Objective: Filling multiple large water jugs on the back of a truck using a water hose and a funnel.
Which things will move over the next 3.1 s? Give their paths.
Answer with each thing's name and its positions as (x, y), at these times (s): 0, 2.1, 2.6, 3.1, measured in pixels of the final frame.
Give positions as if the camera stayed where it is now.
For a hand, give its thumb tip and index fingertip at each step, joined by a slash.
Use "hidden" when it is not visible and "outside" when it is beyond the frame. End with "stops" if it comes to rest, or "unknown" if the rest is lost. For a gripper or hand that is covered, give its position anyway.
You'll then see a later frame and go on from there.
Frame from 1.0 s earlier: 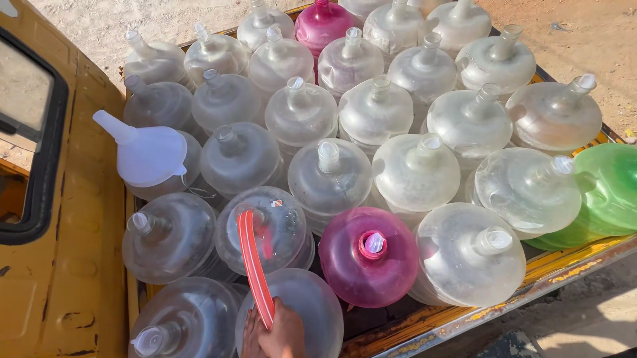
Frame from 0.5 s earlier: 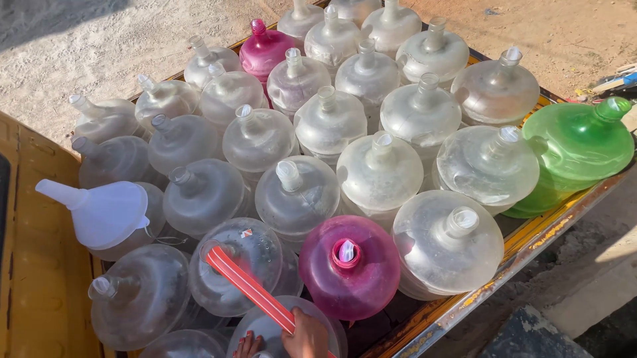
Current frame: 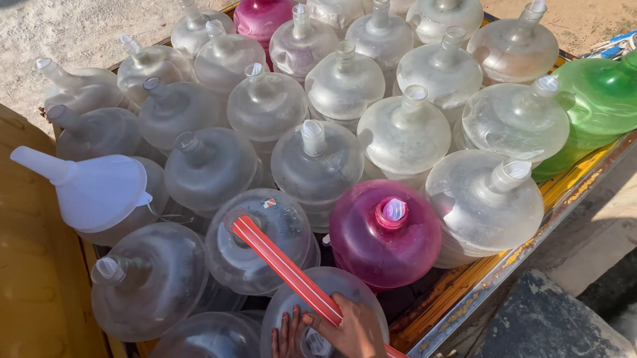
red striped water hose: (291, 273) (340, 267) (215, 225) (261, 284)
left hand: (309, 331)/(301, 312) (347, 229)/(351, 226) (227, 240)/(229, 239) (269, 276)/(269, 272)

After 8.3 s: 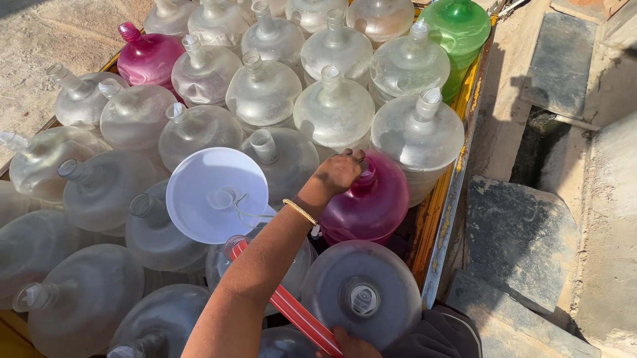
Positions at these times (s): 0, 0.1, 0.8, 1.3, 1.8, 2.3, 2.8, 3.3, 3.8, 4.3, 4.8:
red striped water hose: hidden (293, 307) (320, 296) (317, 288) (318, 298) (301, 298) (304, 304) (304, 289) (312, 277) (319, 278) (328, 288)
white plastic jug stopper: (363, 298) (363, 298) (363, 298) (399, 293) (283, 192) hidden hidden hidden hidden hidden hidden
white plastic jug stopper: (121, 354) (121, 354) (121, 354) (121, 354) (121, 354) (121, 354) (121, 354) (121, 354) outside (160, 295) hidden
left hand: (352, 170)/(363, 161) (355, 172)/(361, 166) (365, 242)/(363, 224) (407, 294)/(408, 292) (273, 197)/(270, 181) outside outside (140, 338)/(136, 323) (171, 342)/outside (174, 285)/(170, 299) (272, 232)/(247, 226)

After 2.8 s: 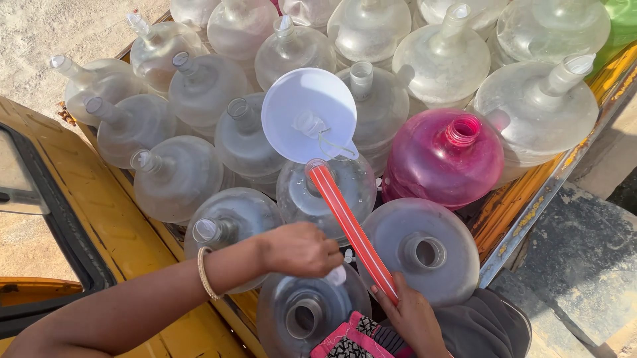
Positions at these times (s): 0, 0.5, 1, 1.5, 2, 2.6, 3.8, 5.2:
red striped water hose: (350, 227) (357, 216) (369, 212) (374, 216) (377, 229) (403, 220) (431, 190) (442, 186)
white plastic jug stopper: (205, 231) (205, 231) (227, 185) (250, 123) hidden hidden hidden hidden
left hand: (323, 266)/(323, 259) (223, 169)/(225, 157) (240, 187)/(222, 203) (264, 145)/(256, 154) (360, 152)/(341, 134) (385, 170)/(402, 192) (416, 123)/(432, 149) (421, 127)/(436, 151)
right hand: (376, 288)/(390, 284) (379, 277)/(394, 270) (387, 276)/(401, 271) (389, 281)/(404, 276) (392, 296)/(406, 291) (406, 261)/(421, 266) (425, 217)/(445, 227) (437, 211)/(455, 222)

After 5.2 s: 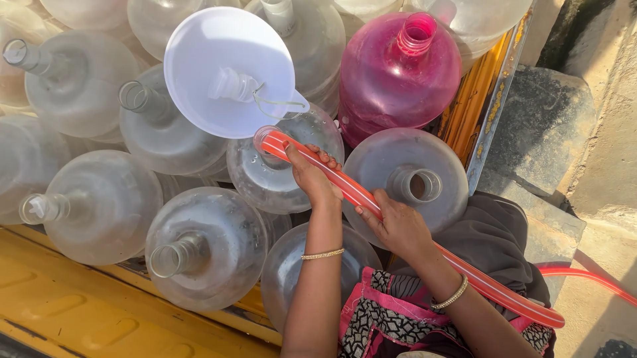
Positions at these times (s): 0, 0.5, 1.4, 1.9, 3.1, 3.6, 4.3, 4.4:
red striped water hose: (343, 184) (335, 190) (339, 195) (334, 199) (331, 216) (320, 205) (317, 200) (317, 199)
left hand: (282, 145)/(313, 155) (274, 147)/(303, 159) (272, 139)/(302, 153) (270, 147)/(299, 160) (274, 162)/(300, 174) (270, 166)/(297, 175) (264, 167)/(293, 173) (265, 167)/(293, 173)
right hand: (358, 209)/(376, 202) (347, 216)/(366, 210) outside outside unknown

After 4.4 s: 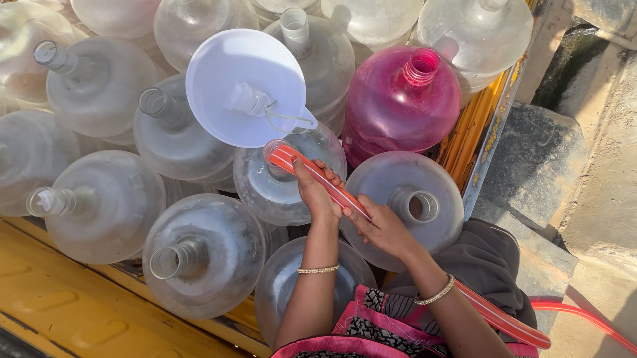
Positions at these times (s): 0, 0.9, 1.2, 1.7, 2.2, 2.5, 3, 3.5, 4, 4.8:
left hand: (292, 159)/(319, 168) (299, 157)/(326, 166) (301, 157)/(328, 166) (297, 155)/(322, 168) (292, 154)/(317, 167) (291, 151)/(315, 164) (291, 152)/(315, 165) (294, 151)/(316, 166) (297, 149)/(317, 165) (313, 144)/(326, 159)

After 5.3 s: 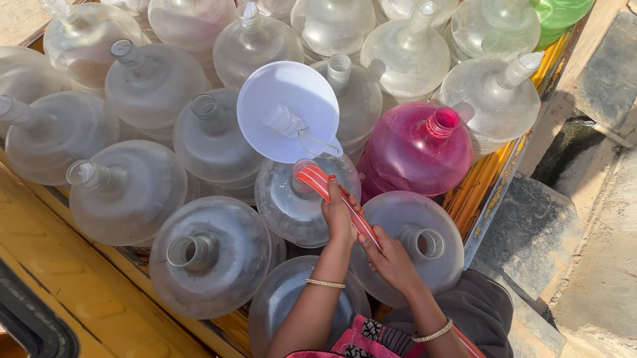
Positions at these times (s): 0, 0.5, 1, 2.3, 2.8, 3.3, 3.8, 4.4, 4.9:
red striped water hose: (354, 216) (353, 213) (353, 210) (323, 204) (320, 207) (320, 205) (321, 204) (325, 204) (329, 202)
left hand: (330, 176)/(342, 191) (329, 174)/(341, 190) (330, 175)/(341, 191) (294, 167)/(306, 181) (294, 167)/(304, 181) (291, 166)/(302, 181) (293, 166)/(303, 180) (293, 167)/(306, 181) (297, 166)/(309, 179)
right hand: (360, 235)/(363, 239) (359, 232)/(362, 238) (361, 233)/(365, 238) (328, 221)/(341, 223) (325, 223)/(336, 223) (322, 221)/(333, 222) (324, 221)/(334, 222) (331, 218)/(341, 219) (335, 217)/(343, 217)

